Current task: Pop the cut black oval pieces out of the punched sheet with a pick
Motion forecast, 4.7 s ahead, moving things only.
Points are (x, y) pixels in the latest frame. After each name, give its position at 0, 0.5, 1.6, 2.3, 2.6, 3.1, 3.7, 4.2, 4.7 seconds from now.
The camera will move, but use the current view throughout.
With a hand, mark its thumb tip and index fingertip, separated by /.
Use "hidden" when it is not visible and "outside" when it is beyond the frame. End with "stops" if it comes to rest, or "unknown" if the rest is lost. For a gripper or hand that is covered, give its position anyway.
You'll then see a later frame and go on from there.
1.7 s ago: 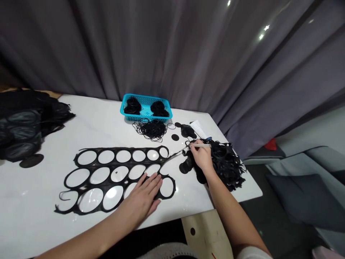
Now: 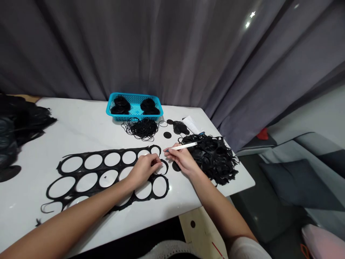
white pick tool: (183, 147) (171, 153) (172, 154) (180, 151) (184, 146) (187, 148) (163, 127) (150, 100) (158, 98)
thin black loop: hidden hidden (142, 172) (162, 182) (168, 185) (166, 186) (131, 130) hidden hidden
left hand: (160, 164)/(160, 167) (163, 183)/(168, 190) (137, 164)/(140, 155) (163, 190)/(171, 185) (163, 197)/(168, 195) (161, 188)/(165, 194) (132, 131)/(133, 133) (108, 158)/(112, 162) (123, 177)/(128, 159)
right hand: (169, 149)/(174, 151) (158, 157)/(160, 158) (158, 158)/(160, 160) (166, 153)/(170, 155) (169, 148)/(173, 149) (173, 148)/(176, 150) (158, 144)/(162, 140) (138, 106)/(141, 108) (152, 108)/(154, 107)

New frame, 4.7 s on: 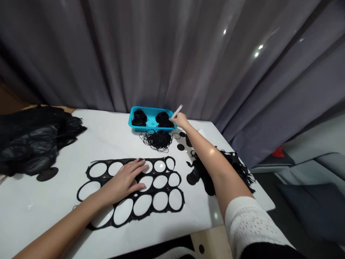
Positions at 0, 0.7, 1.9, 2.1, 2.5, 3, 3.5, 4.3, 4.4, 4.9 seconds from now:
white pick tool: (176, 112) (193, 159) (164, 178) (183, 148) (182, 166) (173, 184) (172, 189) (187, 159) (181, 160) (161, 168)
bunch of black oval rings: hidden hidden hidden (174, 152) hidden hidden hidden (170, 166) (167, 166) hidden
left hand: (144, 184)/(148, 167) (165, 183)/(167, 168) (154, 188)/(157, 175) (154, 187)/(157, 175) (156, 208)/(161, 196) (159, 216)/(163, 199) (159, 216)/(164, 200) (155, 211)/(169, 206) (160, 213)/(172, 208) (146, 198)/(147, 182)
right hand: (170, 121)/(172, 120) (180, 161)/(181, 163) (160, 175)/(158, 175) (184, 150)/(180, 150) (171, 171)/(172, 173) (163, 189)/(161, 191) (163, 191)/(161, 193) (174, 161)/(178, 162) (171, 162)/(175, 160) (150, 176)/(154, 176)

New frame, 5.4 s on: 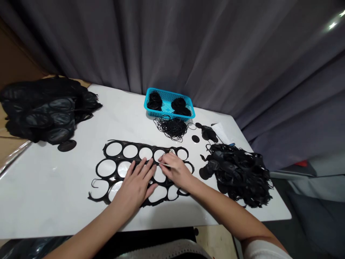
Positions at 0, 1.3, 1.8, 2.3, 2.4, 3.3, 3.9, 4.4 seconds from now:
white pick tool: (166, 165) (153, 163) (164, 128) (145, 145) (142, 149) (140, 155) (139, 165) (143, 124)
bunch of black oval rings: hidden (145, 153) (148, 133) (131, 148) (129, 151) (127, 155) (127, 155) (127, 138)
left hand: (157, 181)/(158, 167) (144, 180)/(144, 165) (140, 179)/(139, 163) (132, 178)/(132, 164) (131, 178)/(132, 164) (131, 178)/(132, 164) stops
right hand: (160, 166)/(159, 168) (145, 165)/(145, 169) (155, 132)/(156, 136) (135, 151)/(136, 155) (133, 155)/(134, 158) (131, 161)/(132, 163) (131, 165)/(130, 168) (132, 133)/(138, 134)

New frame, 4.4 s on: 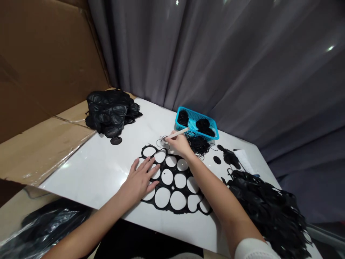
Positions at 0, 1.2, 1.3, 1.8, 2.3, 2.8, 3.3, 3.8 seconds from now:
white pick tool: (177, 133) (154, 163) (167, 140) (189, 133) (196, 146) (199, 160) (182, 175) (173, 186)
bunch of black oval rings: (162, 142) (147, 150) (158, 141) (168, 146) (174, 149) (178, 154) hidden hidden
left hand: (157, 178)/(160, 166) (152, 176)/(154, 165) (151, 175)/(153, 165) (160, 152)/(160, 138) (168, 145)/(171, 130) (177, 148)/(179, 135) (160, 199)/(165, 186) (159, 199)/(164, 185)
right hand: (167, 139)/(171, 141) (152, 156)/(150, 158) (165, 140)/(163, 142) (171, 143)/(180, 143) (182, 151)/(189, 151) (198, 177)/(192, 168) (170, 180)/(171, 181) (168, 187)/(167, 190)

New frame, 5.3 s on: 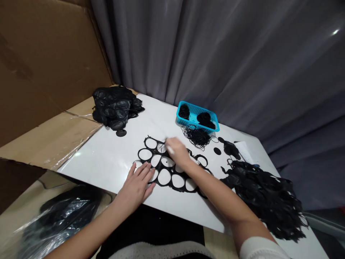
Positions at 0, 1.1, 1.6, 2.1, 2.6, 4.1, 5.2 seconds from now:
white pick tool: (170, 149) (153, 154) (154, 155) (155, 156) (159, 147) (248, 153) (232, 141)
bunch of black oval rings: (162, 147) (145, 153) (145, 154) (145, 154) (152, 141) (204, 146) (202, 139)
left hand: (153, 181)/(156, 171) (145, 178)/(146, 166) (144, 178)/(145, 166) (144, 177)/(145, 165) (145, 178)/(145, 166) (194, 142)/(196, 142) (190, 145)/(193, 148)
right hand: (169, 146)/(165, 148) (145, 161)/(149, 161) (145, 161)/(149, 162) (145, 161)/(150, 162) (158, 145)/(155, 145) (232, 156)/(233, 158) (236, 139)/(232, 140)

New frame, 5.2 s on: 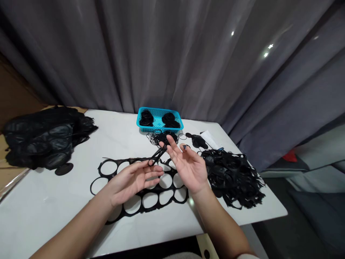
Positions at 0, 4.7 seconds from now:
white pick tool: (184, 147) (188, 177)
stack of black die-cut sheets: (47, 137) (4, 143)
left hand: (150, 162)/(154, 165) outside
right hand: (186, 146)/(184, 147) (169, 162)/(183, 162)

